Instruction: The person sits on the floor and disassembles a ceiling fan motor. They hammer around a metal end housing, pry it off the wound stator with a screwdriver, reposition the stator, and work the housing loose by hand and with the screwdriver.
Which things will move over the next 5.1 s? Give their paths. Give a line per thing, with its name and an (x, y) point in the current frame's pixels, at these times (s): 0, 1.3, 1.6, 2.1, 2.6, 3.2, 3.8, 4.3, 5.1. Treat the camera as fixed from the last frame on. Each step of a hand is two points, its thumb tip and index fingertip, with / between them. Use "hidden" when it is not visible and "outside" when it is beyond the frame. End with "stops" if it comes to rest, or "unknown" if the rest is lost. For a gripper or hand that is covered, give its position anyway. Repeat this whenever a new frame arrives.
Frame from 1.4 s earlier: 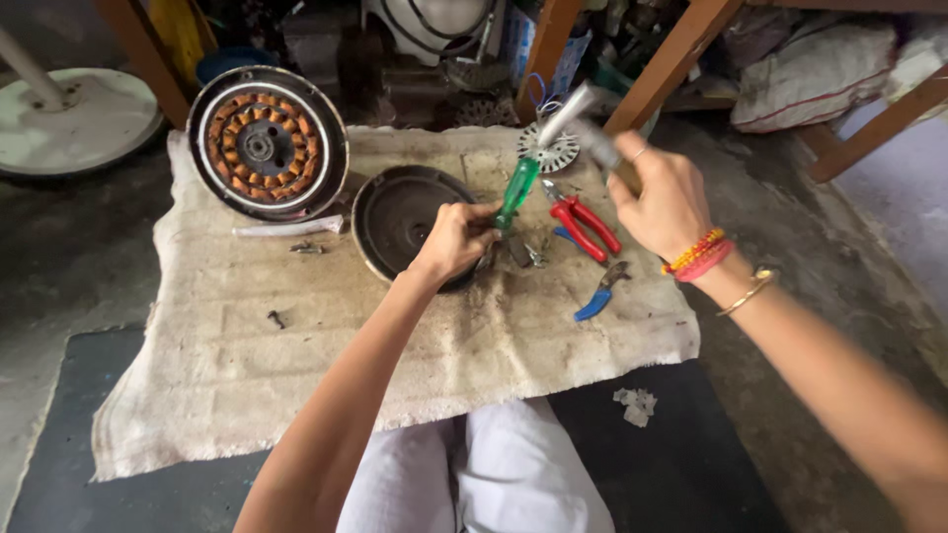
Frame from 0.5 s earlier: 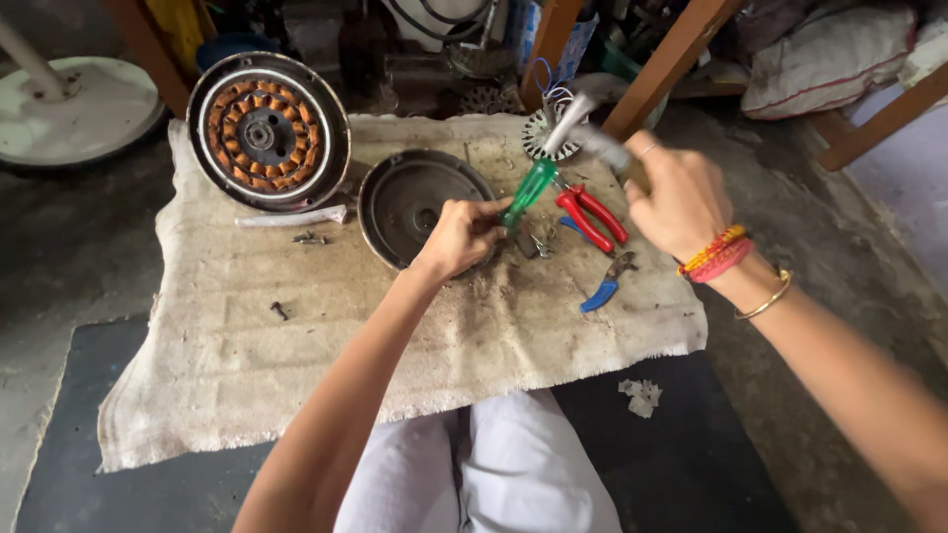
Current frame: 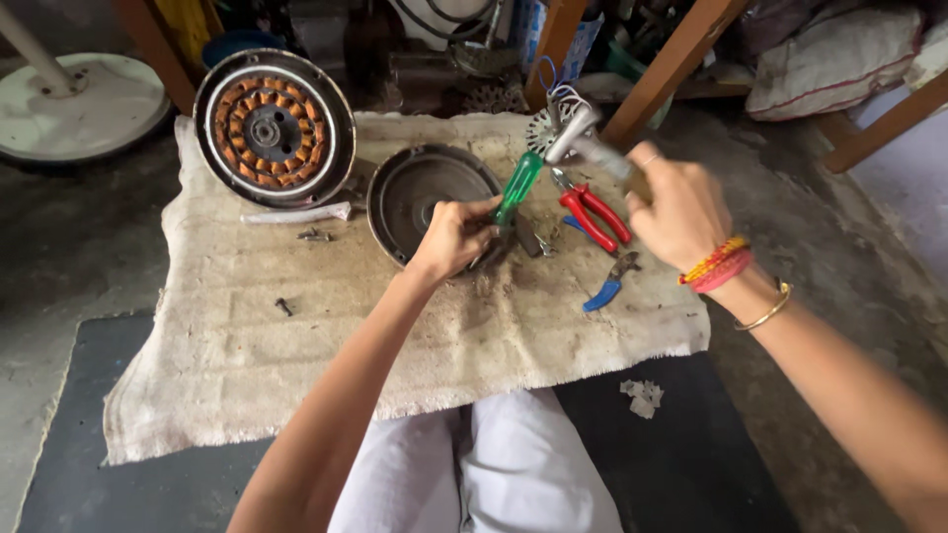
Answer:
dark round motor end housing: (434, 209) (434, 209) (434, 209) (434, 209) (434, 209) (434, 209) (451, 207) (459, 203) (426, 223)
green-handled screwdriver: (504, 212) (489, 217) (503, 228) (485, 220) (457, 191) (481, 249) (532, 267) (537, 274) (519, 249)
small hammer with wooden handle: (630, 173) (599, 181) (595, 188) (598, 181) (592, 216) (581, 238) stops
left hand: (490, 227)/(503, 194) (476, 236)/(485, 196) (488, 242)/(500, 208) (474, 237)/(481, 199) (456, 214)/(455, 179) (472, 255)/(477, 231) (420, 246)/(411, 206) (420, 249)/(415, 203) (456, 277)/(422, 252)
right hand: (629, 198)/(625, 167) (590, 195)/(598, 170) (598, 199)/(586, 166) (592, 195)/(586, 159) (580, 228)/(586, 208) (494, 252)/(477, 223) (549, 275)/(527, 263) (548, 283)/(517, 272) (516, 262)/(519, 268)

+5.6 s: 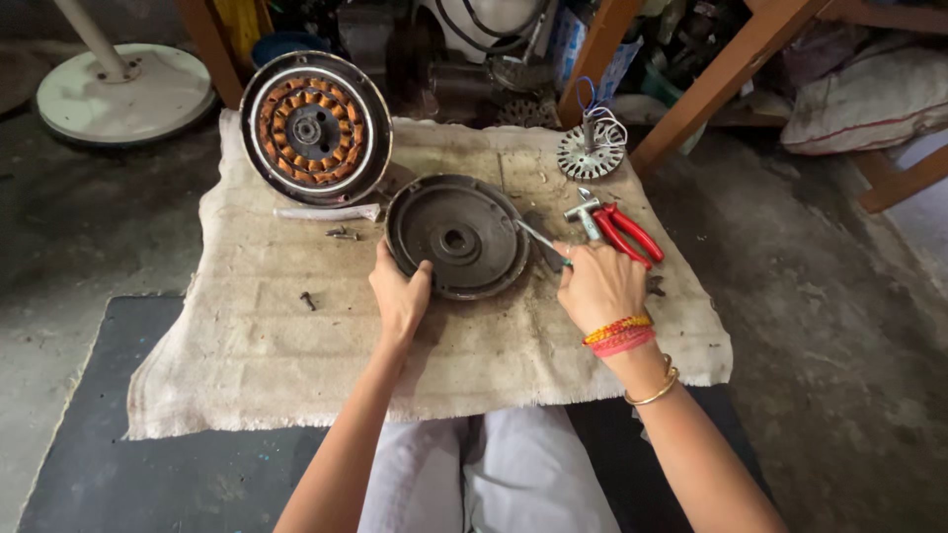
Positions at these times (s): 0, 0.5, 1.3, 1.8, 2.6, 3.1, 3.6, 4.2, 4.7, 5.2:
green-handled screwdriver: (560, 253) (528, 233) (552, 235) (539, 224) (527, 223) (528, 246) (524, 244) (540, 263) (572, 231) (566, 229)
left hand: (423, 262)/(395, 232) (421, 262)/(386, 224) (424, 260)/(392, 216) (422, 258)/(396, 210) (421, 253)/(398, 207) stops
right hand: (569, 269)/(555, 246) (532, 246)/(527, 234) (553, 243)/(539, 224) (553, 248)/(538, 226) (536, 241)/(528, 225) (517, 263)/(518, 256) (522, 260)/(529, 256) (533, 264)/(532, 264) (576, 239)/(562, 227) (570, 233)/(560, 225)

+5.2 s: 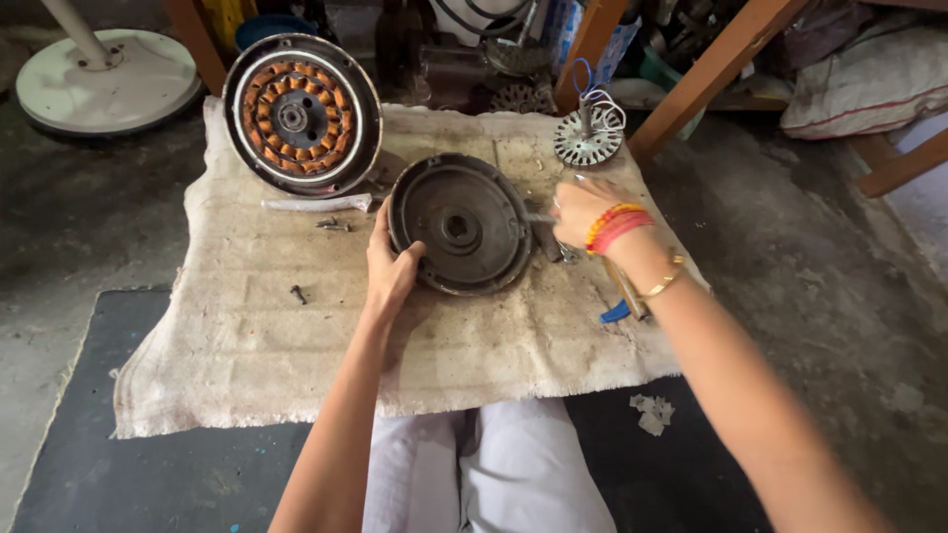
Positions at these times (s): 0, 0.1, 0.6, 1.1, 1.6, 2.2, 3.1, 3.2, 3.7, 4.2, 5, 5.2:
green-handled screwdriver: (563, 218) (570, 222) (559, 214) (564, 229) (552, 213) (534, 242) (491, 215) (491, 218) (543, 241) (514, 229) (519, 233) (522, 233)
left hand: (418, 247)/(396, 192) (419, 245)/(399, 191) (419, 247)/(396, 192) (417, 245)/(396, 192) (418, 242)/(396, 191) (410, 210)/(397, 186) (406, 226)/(394, 201) (407, 224)/(394, 199) (408, 227)/(395, 202) (405, 229)/(386, 206) (511, 247)/(524, 209) (508, 239)/(522, 211)
right hand: (566, 222)/(557, 214) (569, 228)/(561, 219) (569, 221)/(557, 212) (572, 234)/(559, 224) (557, 227)/(550, 210) (545, 250)/(529, 231) (496, 231)/(495, 233) (492, 226)/(493, 232) (539, 251)/(526, 243) (520, 242)/(511, 223) (536, 220)/(529, 242) (592, 254)/(610, 233)

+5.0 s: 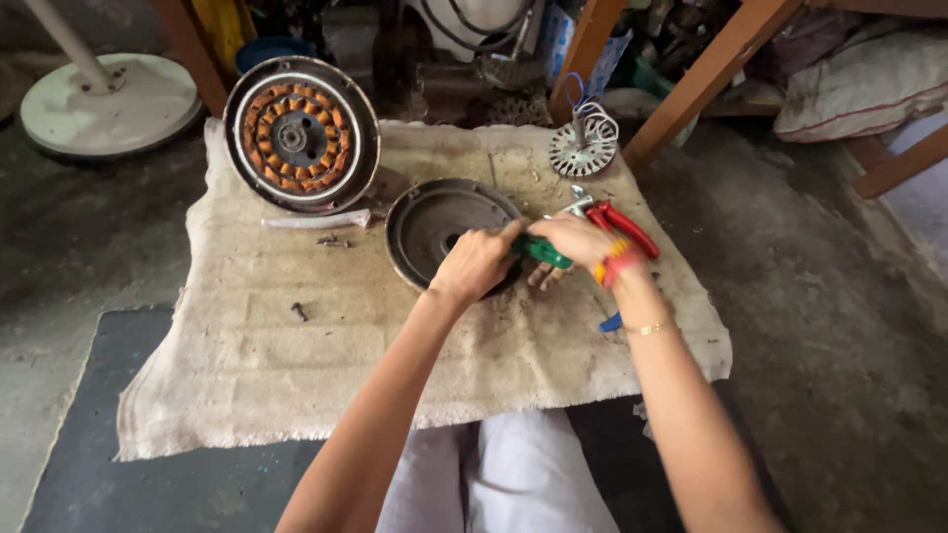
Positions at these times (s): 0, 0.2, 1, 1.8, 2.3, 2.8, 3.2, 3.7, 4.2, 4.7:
green-handled screwdriver: (518, 243) (521, 243) (493, 221) (488, 214) (490, 216) (487, 215) (478, 198) (502, 225) (538, 228) (551, 223)
small hammer with wooden handle: (606, 258) (603, 260) (575, 268) (577, 267) (574, 266) (583, 263) (599, 230) (604, 272) stops
left hand: (511, 257)/(523, 219) (507, 249)/(521, 221) (496, 236)/(498, 205) (490, 227)/(484, 199) (489, 227)/(482, 203) (486, 227)/(478, 202) (479, 212)/(467, 189) (475, 232)/(472, 201) (395, 251)/(382, 218) (408, 245)/(391, 239)
right hand: (534, 230)/(529, 252) (591, 262)/(608, 241) (555, 276)/(570, 249) (557, 276)/(576, 246) (553, 268)/(571, 251) (562, 262)/(580, 252) (581, 235)/(592, 204) (531, 219)/(542, 182) (566, 199)/(575, 193) (574, 193)/(588, 187)

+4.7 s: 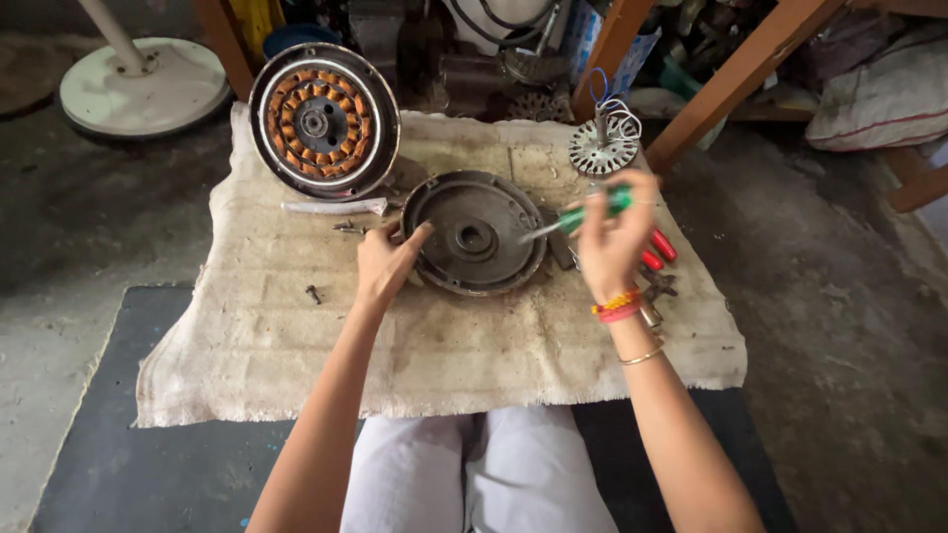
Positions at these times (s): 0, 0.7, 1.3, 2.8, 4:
dark round motor end housing: (474, 232) (462, 198) (467, 159) (469, 236) (472, 237)
green-handled screwdriver: (567, 221) (569, 240) (565, 238) (466, 249) (454, 247)
left hand: (423, 236)/(407, 230) (474, 203)/(496, 180) (469, 137)/(464, 121) (396, 228)/(395, 219) (403, 232)/(405, 232)
right hand: (593, 192)/(607, 185) (575, 262)/(574, 247) (562, 263)/(569, 241) (470, 258)/(473, 240) (457, 251)/(466, 239)

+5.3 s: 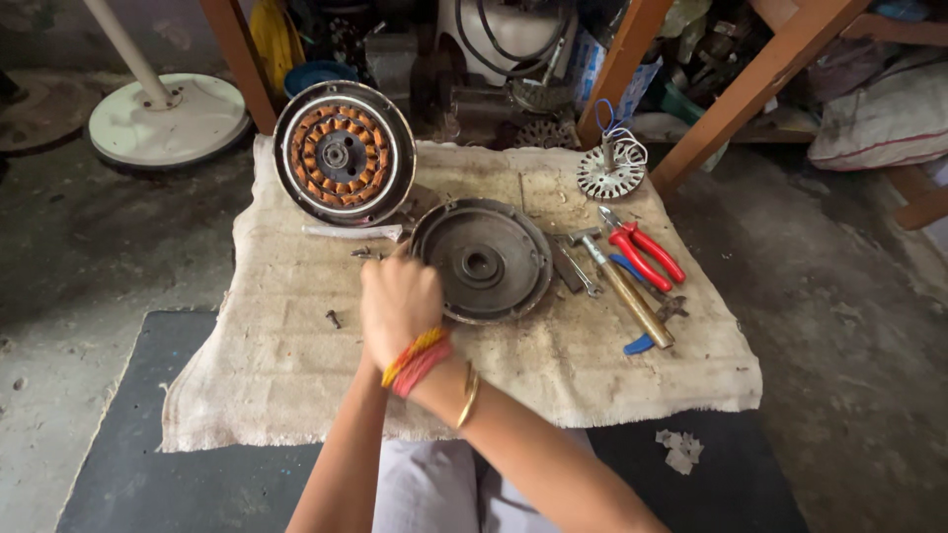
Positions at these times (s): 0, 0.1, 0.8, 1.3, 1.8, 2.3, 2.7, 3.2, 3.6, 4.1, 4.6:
left hand: (434, 281)/(418, 256) (433, 275)/(416, 250) (440, 259)/(417, 233) (440, 256)/(413, 243) (445, 247)/(425, 256) (416, 247)/(428, 245) (435, 264)/(428, 263) (431, 254)/(424, 256) (434, 253)/(424, 259) (431, 271)/(406, 277) (431, 273)/(400, 277)
right hand: (382, 262)/(389, 265) (380, 252)/(382, 258) (377, 220)/(378, 231) (341, 209)/(349, 222) (360, 249)/(359, 257) (384, 253)/(395, 250) (384, 252)/(393, 250) (382, 252)/(386, 254) (384, 254)/(388, 251) (373, 254)/(375, 257) (376, 243)/(379, 253)

